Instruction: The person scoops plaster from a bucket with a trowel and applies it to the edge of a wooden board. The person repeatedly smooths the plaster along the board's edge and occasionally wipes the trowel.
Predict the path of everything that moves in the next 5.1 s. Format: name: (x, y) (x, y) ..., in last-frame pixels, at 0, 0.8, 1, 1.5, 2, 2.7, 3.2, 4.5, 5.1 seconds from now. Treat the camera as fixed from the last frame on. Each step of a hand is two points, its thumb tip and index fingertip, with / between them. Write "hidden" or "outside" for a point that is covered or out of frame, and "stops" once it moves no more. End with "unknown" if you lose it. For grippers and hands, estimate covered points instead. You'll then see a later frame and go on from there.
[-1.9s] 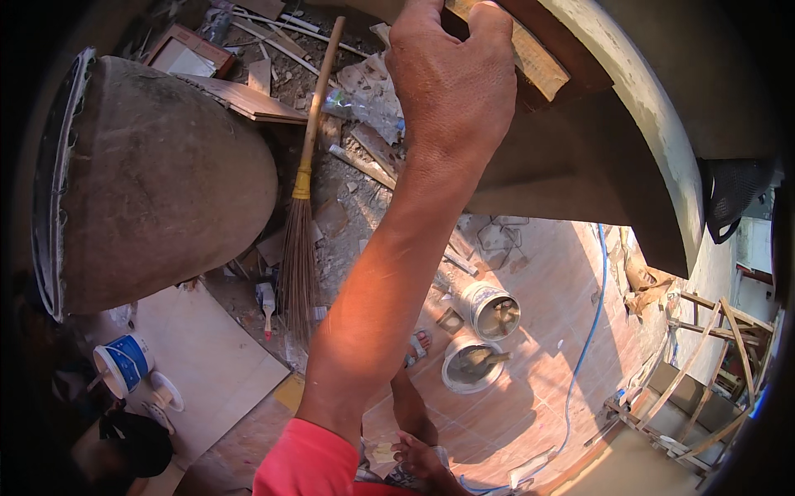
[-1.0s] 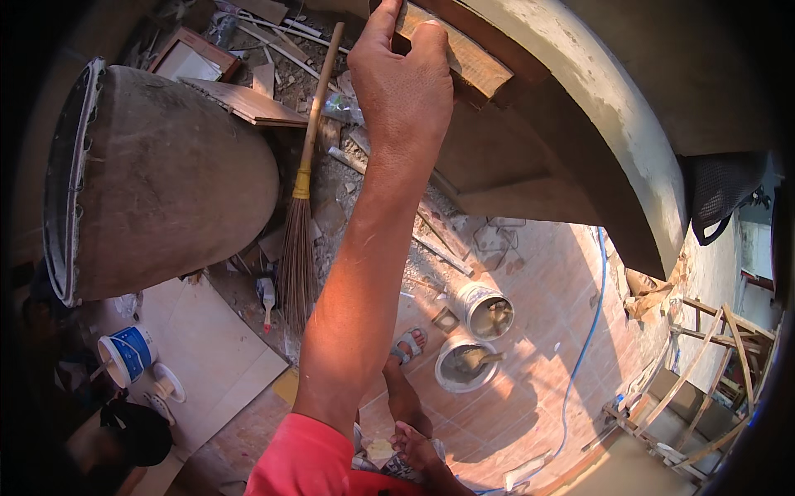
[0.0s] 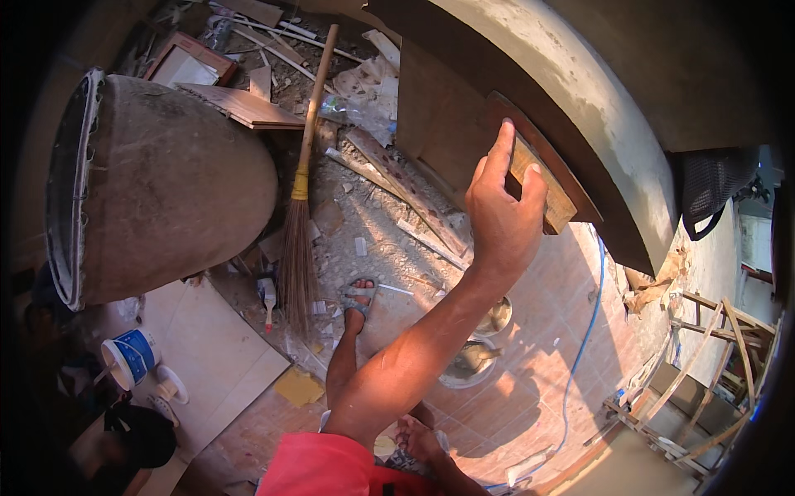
plastering trowel with wooden handle: (544, 167) (527, 167) (506, 103) (547, 179) (566, 215) (592, 209) (587, 237) (533, 342) (587, 371)
left hand: (526, 160)/(494, 114) (512, 162)/(484, 115) (498, 99)/(459, 52) (539, 182)/(511, 133) (555, 218)/(532, 170) (586, 217)/(553, 163) (576, 244)/(549, 198) (530, 347)/(518, 313) (476, 379)/(473, 324)
right hand: (411, 420)/(399, 417) (417, 419)/(404, 416) (415, 419)/(404, 416) (415, 418)/(403, 416) (420, 419)/(407, 416) (425, 417)/(412, 414) (423, 420)/(414, 410) (462, 415)/(448, 408) (604, 372)/(582, 358)

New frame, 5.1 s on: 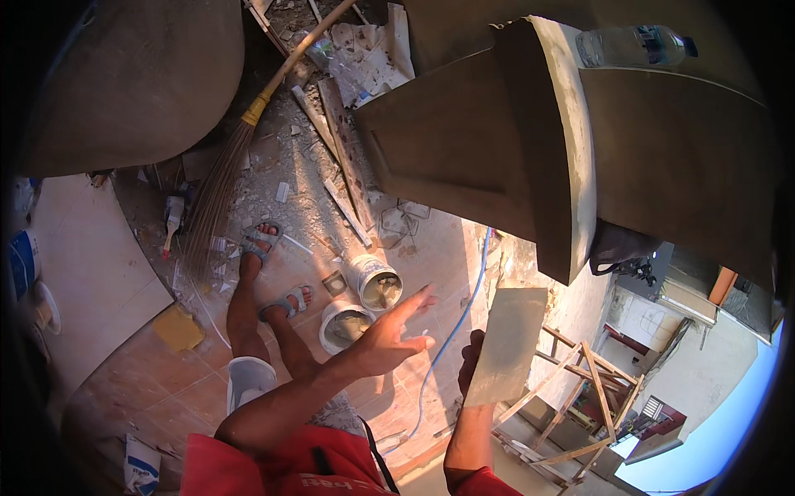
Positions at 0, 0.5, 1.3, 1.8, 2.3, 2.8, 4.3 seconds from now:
plastering trowel with wooden handle: (507, 345) (583, 93) (588, 77) (597, 279) (388, 386) (353, 375) (314, 324)
left hand: (421, 337)/(423, 290) (237, 303)/(233, 285) (238, 291)/(236, 278) (234, 293)/(232, 281) (288, 317)/(285, 303) (268, 319)/(270, 303) (245, 303)/(247, 290)
right hand: (518, 348)/(505, 333) (581, 100)/(598, 64) (594, 97)/(613, 61) (595, 296)/(616, 268) (404, 391)/(399, 381) (363, 384)/(359, 377) (323, 327)/(320, 323)

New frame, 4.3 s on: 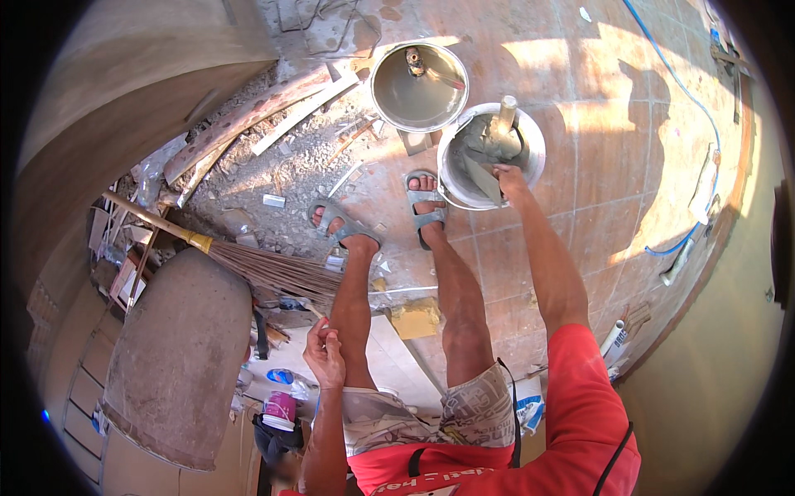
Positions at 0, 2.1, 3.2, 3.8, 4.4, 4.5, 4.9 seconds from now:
plastering trowel with wooden handle: (484, 179) (519, 205) (52, 295) (33, 289) (33, 279) (46, 276) hidden
left hand: (331, 333)/(324, 319) (355, 307)/(347, 294) (340, 312)/(338, 300) (334, 311)/(333, 297) (330, 311)/(329, 297) (330, 310)/(328, 296) (339, 305)/(337, 294)
right hand: (494, 169)/(491, 166) (552, 225)/(519, 196) (72, 295)/(38, 314) unknown

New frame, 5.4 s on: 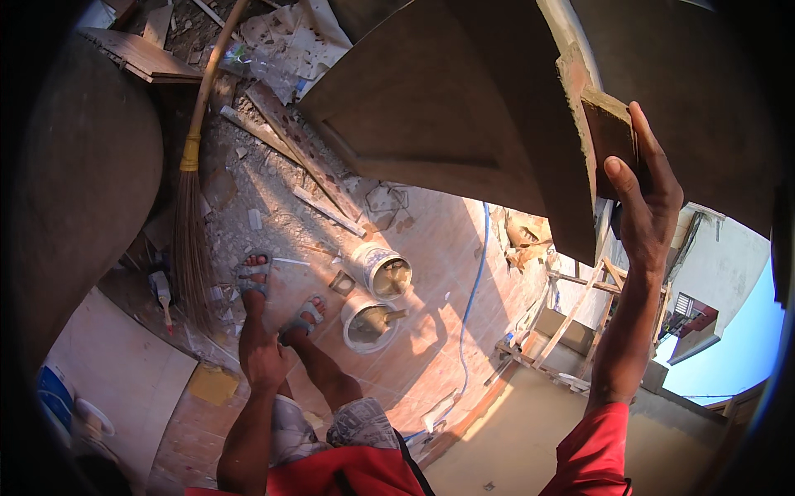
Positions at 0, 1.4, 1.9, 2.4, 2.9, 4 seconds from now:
plastering trowel with wooden handle: (599, 134) (582, 129) (580, 110) (578, 124) (621, 206) (613, 205)
left hand: (279, 349)/(276, 338) (289, 345)/(284, 337) (291, 344)/(285, 335) stops
right hand: (611, 161)/(633, 112) (586, 179)/(574, 125) (597, 162)/(573, 105) (592, 176)/(564, 118) (622, 231)/(593, 183) (630, 247)/(643, 208)

